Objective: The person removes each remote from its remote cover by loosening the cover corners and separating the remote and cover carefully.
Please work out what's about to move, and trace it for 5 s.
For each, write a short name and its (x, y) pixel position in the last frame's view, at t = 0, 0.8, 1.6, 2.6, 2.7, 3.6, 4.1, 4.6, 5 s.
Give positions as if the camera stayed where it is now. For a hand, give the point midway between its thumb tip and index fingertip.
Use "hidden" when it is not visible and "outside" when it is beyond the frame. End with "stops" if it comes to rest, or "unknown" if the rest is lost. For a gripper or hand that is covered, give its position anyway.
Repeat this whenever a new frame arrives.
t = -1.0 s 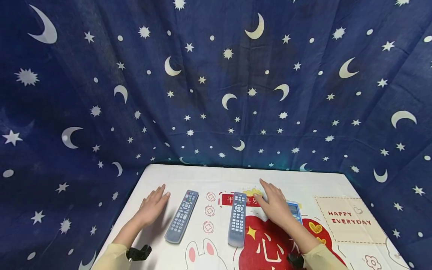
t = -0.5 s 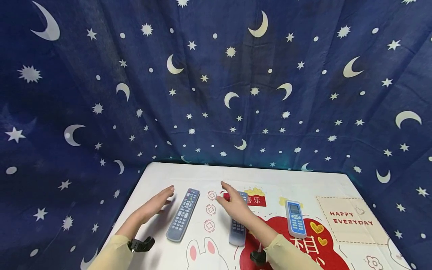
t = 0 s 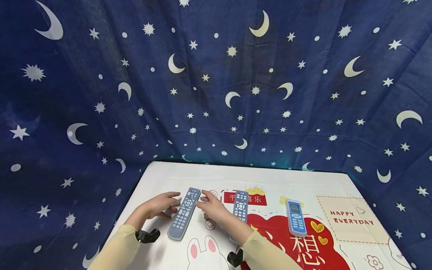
black TV remote control: (184, 214) (185, 213) (194, 193) (195, 185) (195, 186) (190, 204) (190, 215) (192, 224) (194, 210)
translucent silicone remote cover: (184, 214) (185, 213) (194, 193) (195, 185) (195, 186) (190, 204) (189, 217) (191, 226) (194, 213)
left hand: (179, 200) (184, 205) (190, 187) (191, 184) (191, 185) (188, 200) (189, 206) (192, 216) (193, 203)
right hand: (199, 198) (194, 206) (199, 187) (199, 184) (199, 184) (196, 205) (198, 213) (197, 217) (200, 204)

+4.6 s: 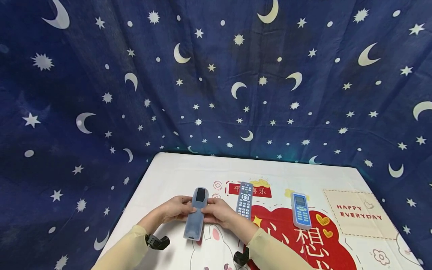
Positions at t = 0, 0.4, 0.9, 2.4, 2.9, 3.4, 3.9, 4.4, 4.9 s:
black TV remote control: (196, 214) (199, 201) (201, 190) stops
translucent silicone remote cover: (196, 216) (199, 203) (201, 192) stops
left hand: (196, 206) (198, 194) (198, 185) (201, 179) stops
right hand: (202, 207) (205, 195) (206, 185) (205, 171) (206, 169) (208, 167) (208, 168) (205, 169) (203, 170)

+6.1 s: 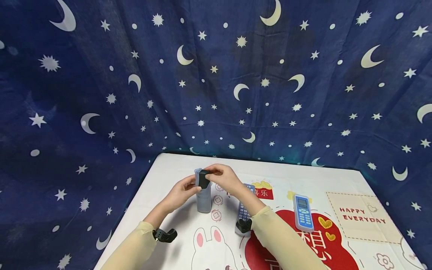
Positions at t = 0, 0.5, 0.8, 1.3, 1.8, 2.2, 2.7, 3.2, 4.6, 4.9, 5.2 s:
left hand: (203, 182) (197, 170) (197, 169) (197, 172) (199, 192) (196, 187) (200, 184) (209, 186) (196, 194) (197, 191) (196, 189)

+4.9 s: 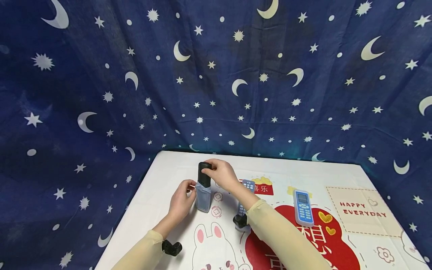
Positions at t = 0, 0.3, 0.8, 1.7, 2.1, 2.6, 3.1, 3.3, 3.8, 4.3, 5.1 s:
left hand: (196, 188) (195, 186) (197, 185) (198, 195) (199, 192) (208, 192) (210, 201) (210, 200) (195, 196) (202, 199) (208, 201)
right hand: (204, 167) (203, 168) (204, 168) (207, 167) (209, 165) (210, 164) (210, 164) (210, 164) (211, 161) (213, 160) (210, 169)

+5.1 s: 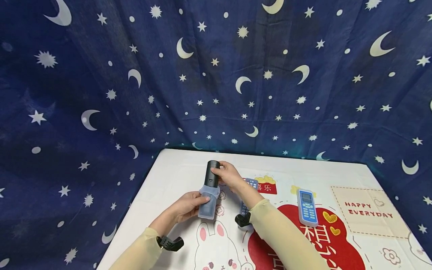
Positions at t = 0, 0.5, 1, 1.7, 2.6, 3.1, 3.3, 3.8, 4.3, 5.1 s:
left hand: (211, 200) (211, 201) (212, 201) (212, 202) (212, 205) (212, 207) stops

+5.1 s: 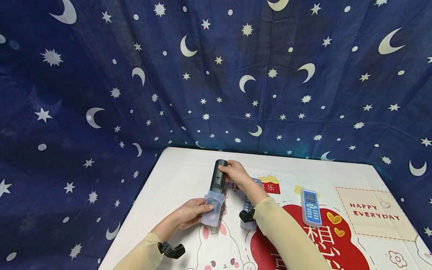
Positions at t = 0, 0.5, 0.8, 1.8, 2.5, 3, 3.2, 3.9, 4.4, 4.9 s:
translucent silicone remote cover: (213, 208) (212, 209) (212, 209) (215, 213) (214, 212) (215, 213) (215, 214) stops

